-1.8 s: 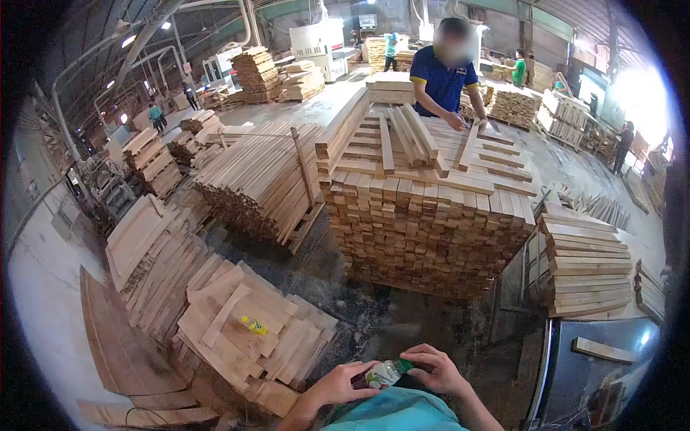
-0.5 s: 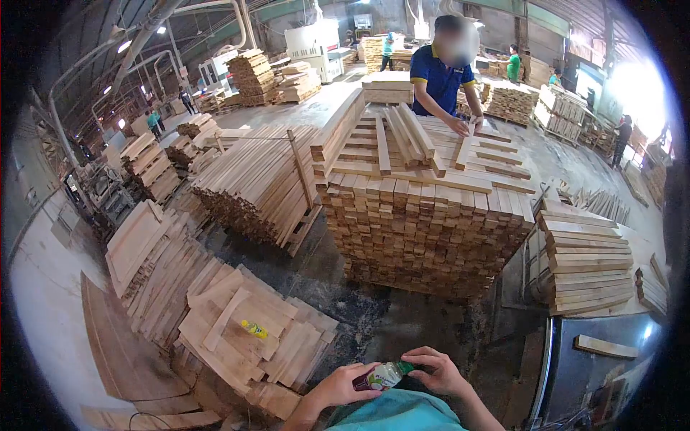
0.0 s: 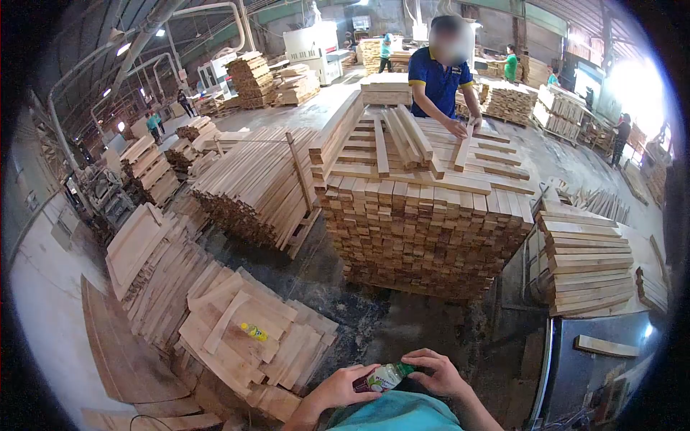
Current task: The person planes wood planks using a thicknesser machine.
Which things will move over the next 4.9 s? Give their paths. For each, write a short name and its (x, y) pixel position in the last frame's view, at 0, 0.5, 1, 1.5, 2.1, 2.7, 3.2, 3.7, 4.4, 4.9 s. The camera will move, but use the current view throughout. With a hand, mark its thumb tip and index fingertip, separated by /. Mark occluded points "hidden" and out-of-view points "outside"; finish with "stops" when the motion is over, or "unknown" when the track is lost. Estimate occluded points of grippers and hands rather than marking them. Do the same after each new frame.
drink bottle with green cap: (383, 378) (381, 379) (381, 380) (381, 380) (371, 394) (370, 394) (372, 392) (376, 385) (376, 383) (339, 367)
left hand: (380, 395)/(379, 364) (378, 396)/(378, 366) (377, 398)/(377, 367) (377, 398)/(377, 367) (371, 402)/(377, 383) (374, 405)/(380, 379) (374, 403)/(380, 375) (375, 399)/(383, 373) (370, 397)/(374, 366) (345, 366)/(338, 359)
right hand: (409, 377)/(403, 360) (408, 378)/(401, 362) (407, 379)/(401, 362) (407, 379)/(401, 362) (409, 384)/(399, 373) (406, 384)/(402, 371) (403, 383)/(401, 369) (409, 382)/(401, 365) (401, 365)/(409, 364) (408, 362)/(412, 370)

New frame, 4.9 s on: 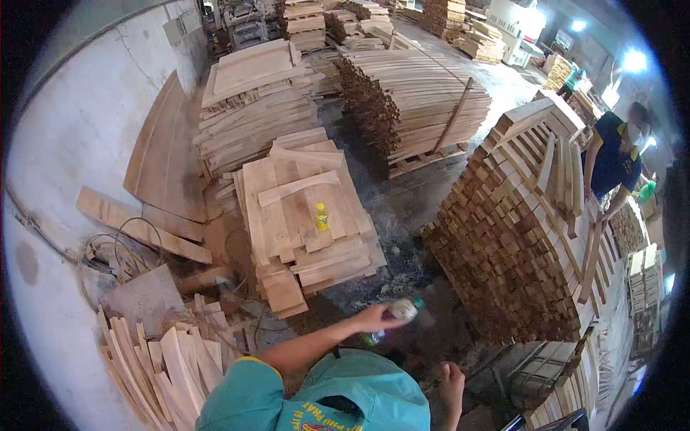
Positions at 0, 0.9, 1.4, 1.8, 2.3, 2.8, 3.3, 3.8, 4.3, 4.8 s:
drink bottle with green cap: (392, 319) (297, 163) (297, 163) (297, 163) (297, 163) (297, 163) hidden hidden hidden hidden
left hand: (400, 323)/(396, 310) (330, 264)/(330, 272) (372, 312)/(367, 314) (438, 334)/(437, 334) (512, 333)/(507, 331) (548, 312)/(546, 314) (591, 291)/(592, 276) (589, 292)/(587, 277) (587, 295)/(589, 278) (594, 299)/(591, 294)
right hand: (449, 362)/(442, 370) (421, 412)/(420, 415) (419, 410)/(414, 413) (438, 402)/(433, 400) (452, 403)/(448, 401) (456, 406)/(454, 403) (476, 401)/(472, 399) (431, 385)/(422, 384) outside outside

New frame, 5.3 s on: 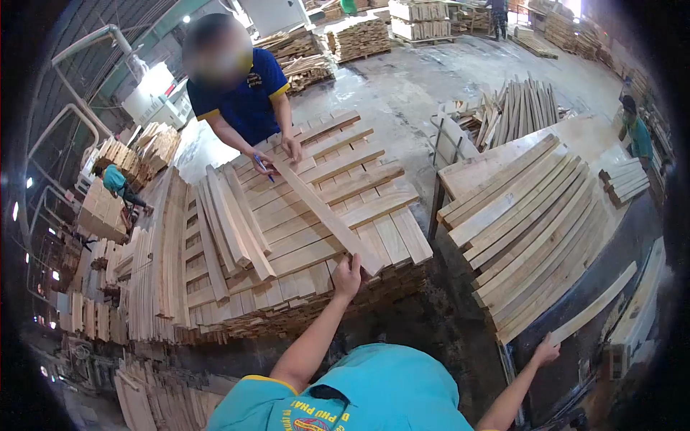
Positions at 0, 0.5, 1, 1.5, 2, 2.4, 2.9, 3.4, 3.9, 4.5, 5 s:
long pale wooden plank: (596, 306) (583, 302) stops
left hand: (358, 254)/(355, 262) (358, 253)/(359, 256) (337, 256)/(348, 251) (326, 256)/(341, 246) (324, 254)/(341, 245) (324, 252)/(344, 245) (335, 253)/(354, 250) (339, 255)/(349, 253) stops
right hand: (550, 332)/(558, 340) (529, 347)/(541, 353) stops

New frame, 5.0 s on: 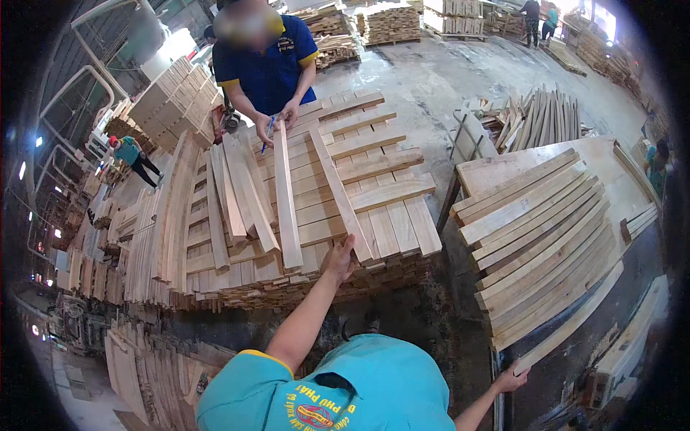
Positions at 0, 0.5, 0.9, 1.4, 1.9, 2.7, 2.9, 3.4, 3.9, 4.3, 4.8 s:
short pale wooden plank: (340, 193) (326, 197) (317, 199) (320, 200) (325, 199) (325, 198) (325, 198) (325, 198) (327, 198) stops
left hand: (350, 233)/(356, 234) (327, 230)/(353, 236) (316, 235)/(334, 240) (324, 236)/(336, 244) (327, 229)/(345, 242) (326, 229)/(345, 241) (326, 229)/(345, 242) (329, 229)/(345, 241) (330, 228)/(349, 239) (332, 228)/(352, 239) (334, 229)/(356, 236)

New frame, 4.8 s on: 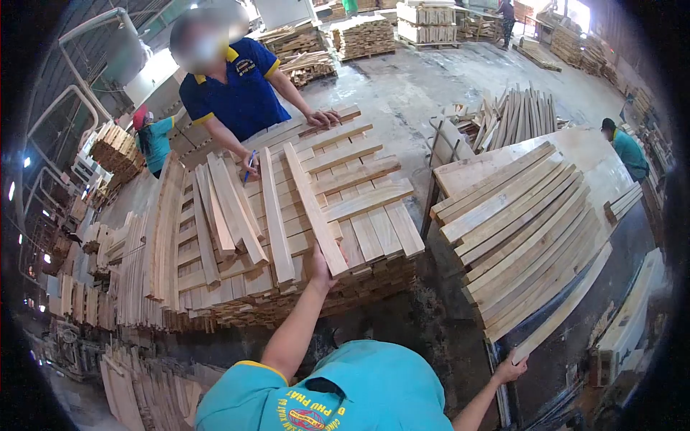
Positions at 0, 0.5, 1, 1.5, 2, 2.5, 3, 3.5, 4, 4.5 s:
short pale wooden plank: (314, 207) (331, 201) (404, 200) (457, 271) (477, 359) (479, 391) (502, 405) (508, 408) (516, 410) (522, 410)
long pale wooden plank: (569, 305) (564, 302) (560, 308) (551, 316) stops
left hand: (319, 237)/(340, 242) (336, 260)/(342, 264) (368, 287)/(364, 283) (381, 318)/(382, 315) (403, 356)/(400, 354) (437, 386)/(423, 398) (464, 412)/(456, 425) (469, 421)/outside (484, 421)/outside (488, 423)/(482, 425)
right hand: (516, 349)/(528, 354) (507, 351)/(521, 357) (501, 354)/(517, 359) (479, 374)/(491, 378) (396, 419)/(397, 420) outside/(394, 430) outside outside outside outside

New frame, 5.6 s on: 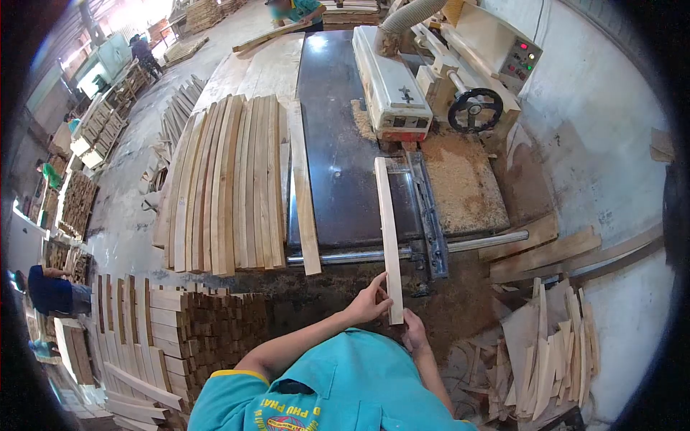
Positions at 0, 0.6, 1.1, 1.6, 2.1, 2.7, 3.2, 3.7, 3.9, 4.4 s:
short pale wooden plank: (389, 239) (377, 236) (366, 236) (351, 234) (334, 230) (338, 223) (338, 216) stops
left hand: (392, 302)/(387, 273) (384, 293)/(376, 270) (369, 276)/(378, 278) (336, 265)/(368, 268) (331, 260)/(355, 268) (336, 254)/(354, 269) (340, 250)/(354, 271) (340, 246)/(354, 268) stops
right hand: (406, 309)/(394, 308) (389, 315)/(392, 306) (385, 314)/(386, 304) (393, 310)/(392, 302) (396, 306)/(394, 300) (392, 301)/(391, 296) (409, 293)/(407, 291) (449, 278)/(445, 275) (438, 284)/(437, 283) (424, 276)/(422, 276)

